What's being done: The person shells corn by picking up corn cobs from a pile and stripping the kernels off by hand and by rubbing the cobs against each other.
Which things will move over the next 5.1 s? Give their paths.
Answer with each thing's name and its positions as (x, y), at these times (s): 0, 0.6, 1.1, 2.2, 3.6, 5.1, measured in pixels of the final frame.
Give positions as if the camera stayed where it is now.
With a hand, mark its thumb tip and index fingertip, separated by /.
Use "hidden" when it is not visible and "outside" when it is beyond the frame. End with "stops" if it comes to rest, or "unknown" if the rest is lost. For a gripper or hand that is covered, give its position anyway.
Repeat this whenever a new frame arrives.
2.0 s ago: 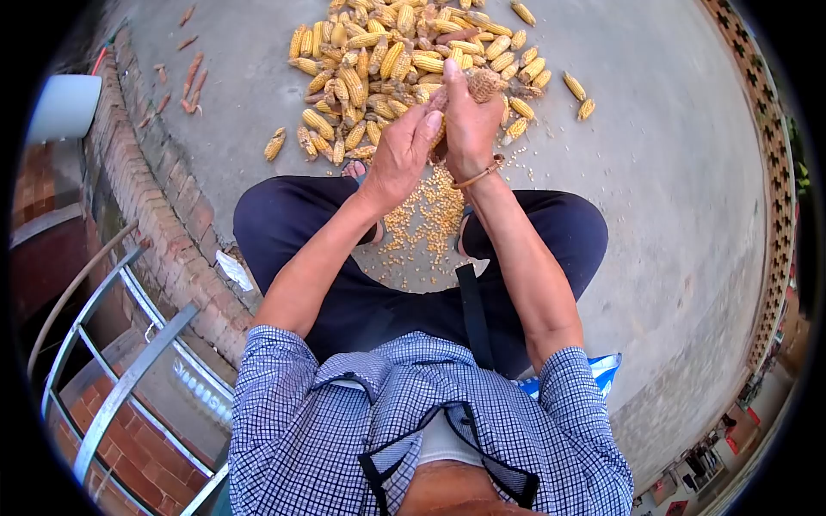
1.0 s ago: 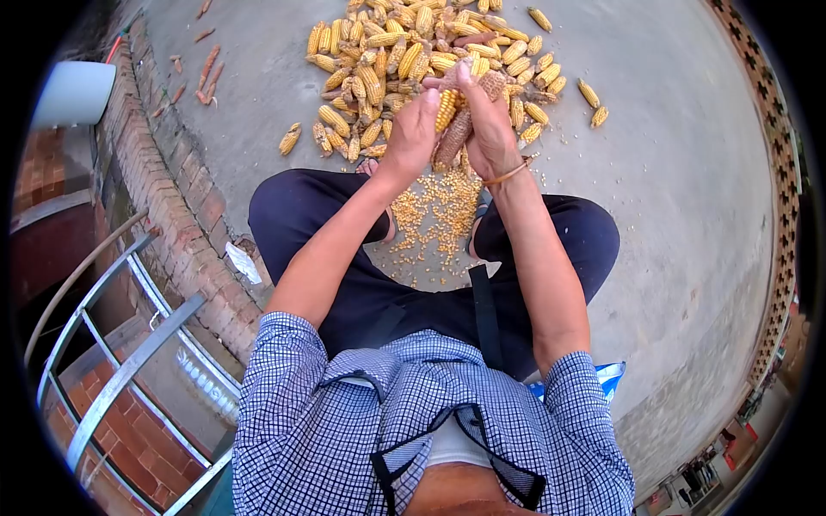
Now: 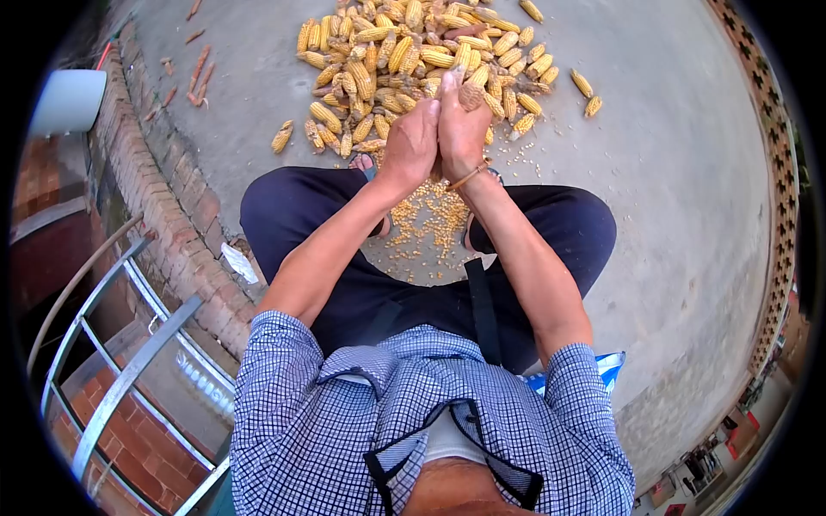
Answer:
partly shelled corn cob: (439, 101) (433, 87) (439, 115) (427, 83) (432, 82) (391, 82)
bare reddish-brown corn cob: (465, 108) (453, 115) (463, 97) (449, 120) (468, 113) (447, 121)
left hand: (436, 101)/(439, 117) (436, 89)/(445, 93) (438, 98)/(452, 100) (423, 87)/(438, 96) (433, 101)/(428, 75) (369, 65)/(390, 66)
right hand: (447, 75)/(442, 88) (443, 63)/(425, 71) (438, 66)/(432, 79) (437, 64)/(419, 74) (465, 63)/(465, 59) (406, 116)/(415, 108)

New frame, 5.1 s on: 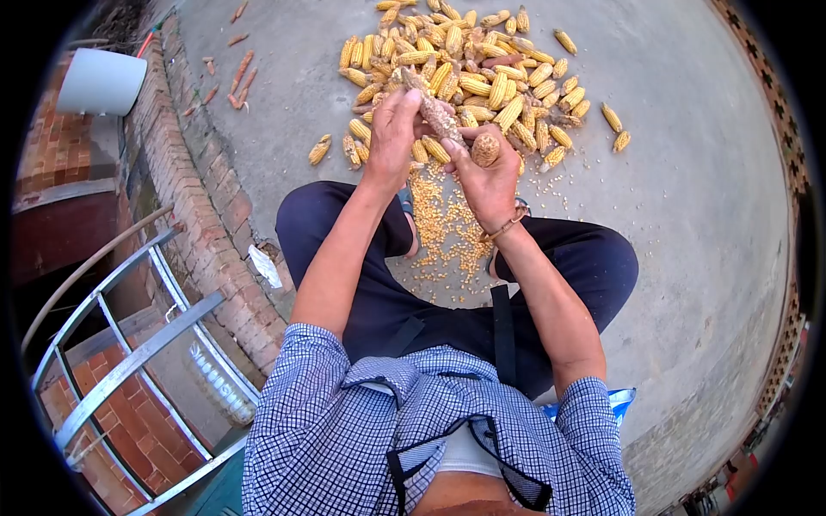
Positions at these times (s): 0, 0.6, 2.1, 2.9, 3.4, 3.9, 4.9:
partly shelled corn cob: (434, 111) (431, 106) (435, 102) (474, 126) (479, 150) (464, 133) (448, 122)
bare reddish-brown corn cob: (484, 152) (484, 152) (485, 156) (503, 136) (518, 131) (505, 138) (502, 140)
left hand: (415, 92)/(434, 95) (432, 102)/(441, 98) (436, 105)/(449, 94) (475, 139)/(471, 121) (475, 146)/(486, 162) (450, 127)/(472, 148) (457, 133)/(452, 123)
right hand: (446, 144)/(455, 137) (446, 140)/(453, 135) (448, 136)/(451, 133) (493, 98)/(492, 88) (497, 96)/(492, 113) (515, 93)/(489, 102) (473, 115)/(473, 101)

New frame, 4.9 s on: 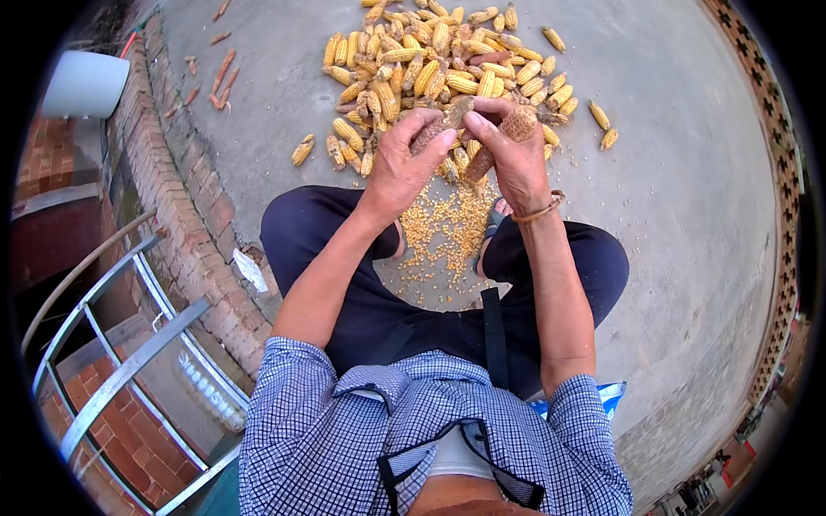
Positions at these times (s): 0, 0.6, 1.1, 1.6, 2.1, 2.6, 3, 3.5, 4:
partly shelled corn cob: (441, 125) (444, 123) (448, 122) (447, 117) (446, 123) (452, 123) (457, 117) (455, 115) (448, 114)
left hand: (451, 137)/(444, 126) (449, 141)/(441, 109) (449, 138)/(447, 101) (443, 129)/(456, 114) (444, 135)/(441, 105) (453, 139)/(450, 105) (452, 142)/(451, 102) (442, 139)/(441, 116) (436, 138)/(433, 113)
right hand: (469, 118)/(467, 104) (457, 130)/(461, 104) (463, 130)/(461, 106) (464, 120)/(465, 101) (462, 122)/(459, 116) (472, 124)/(465, 116) (478, 113)/(473, 104) (507, 107)/(498, 83) (504, 108)/(494, 89)

